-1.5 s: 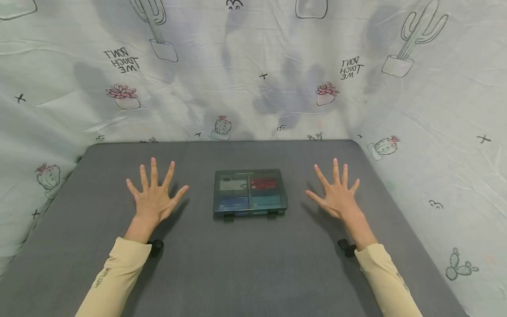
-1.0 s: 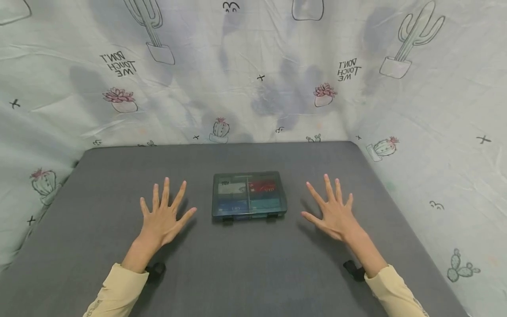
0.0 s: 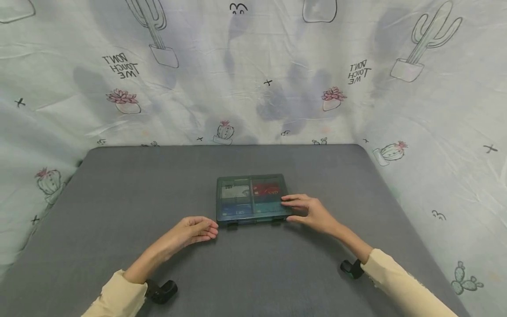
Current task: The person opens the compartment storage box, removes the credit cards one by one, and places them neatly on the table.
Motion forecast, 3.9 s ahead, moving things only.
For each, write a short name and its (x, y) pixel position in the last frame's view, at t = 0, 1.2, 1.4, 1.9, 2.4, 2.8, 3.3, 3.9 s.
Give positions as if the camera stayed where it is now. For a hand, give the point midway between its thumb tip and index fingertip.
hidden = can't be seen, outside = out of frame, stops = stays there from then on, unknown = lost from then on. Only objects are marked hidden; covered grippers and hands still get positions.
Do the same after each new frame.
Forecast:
left hand: (212, 228) (235, 226) (234, 229) (237, 239) (263, 226) (277, 222) (283, 219) (283, 227)

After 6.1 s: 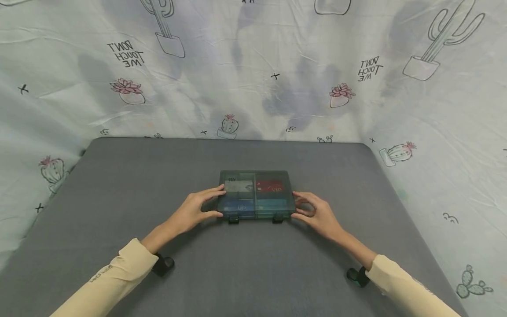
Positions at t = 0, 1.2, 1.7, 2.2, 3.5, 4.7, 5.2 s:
translucent dark green compartment box: (255, 195) (255, 193) (256, 183) (256, 178) (256, 181) stops
left hand: (220, 205) (218, 172) (220, 149) (220, 147) (222, 157) (213, 169) (211, 178)
right hand: (292, 207) (288, 216) stops

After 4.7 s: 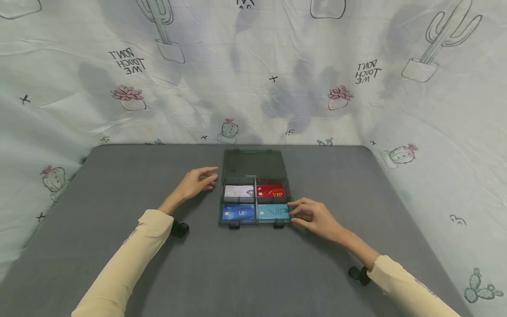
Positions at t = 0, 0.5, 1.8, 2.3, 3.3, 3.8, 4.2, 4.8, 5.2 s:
left hand: (213, 173) (212, 182) (219, 209) (227, 211) (225, 211) (226, 212) (226, 209) (233, 207) (232, 208)

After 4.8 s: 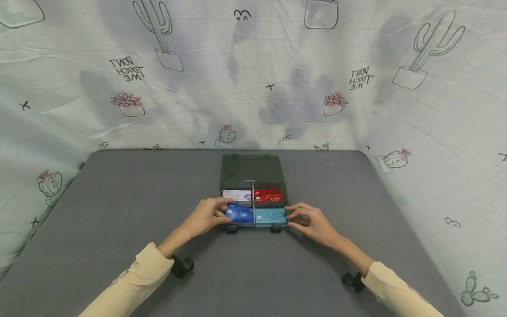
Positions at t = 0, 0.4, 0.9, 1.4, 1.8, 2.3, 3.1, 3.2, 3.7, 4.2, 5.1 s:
dark blue VIP card: (239, 213) (238, 214) (235, 211) (225, 209) (210, 202) (199, 194) (192, 185) (192, 182) (191, 174) stops
left hand: (229, 212) (228, 213) (222, 211) (212, 208) (196, 203) (185, 194) (178, 184) (177, 182) (178, 173) (182, 171) (184, 173)

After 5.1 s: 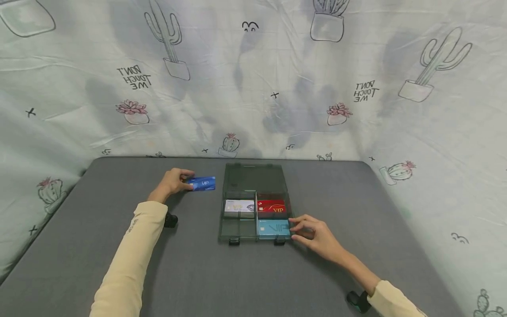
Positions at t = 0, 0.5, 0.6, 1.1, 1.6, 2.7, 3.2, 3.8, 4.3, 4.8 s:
left hand: (189, 181) (189, 183) (188, 183) (197, 179) (200, 186) (226, 209) (248, 219) (259, 219) (262, 221) (264, 225)

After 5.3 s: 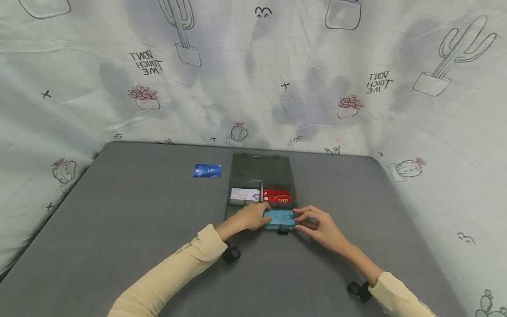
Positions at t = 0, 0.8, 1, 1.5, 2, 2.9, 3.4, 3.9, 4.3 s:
light blue VIP card: (279, 217) (280, 214) (280, 212) (282, 213) (281, 214) (271, 201) (261, 202) (247, 207) (230, 206)
left hand: (270, 216) (271, 210) (274, 204) (278, 212) (274, 213) (261, 199) (250, 201) (235, 207) (218, 207)

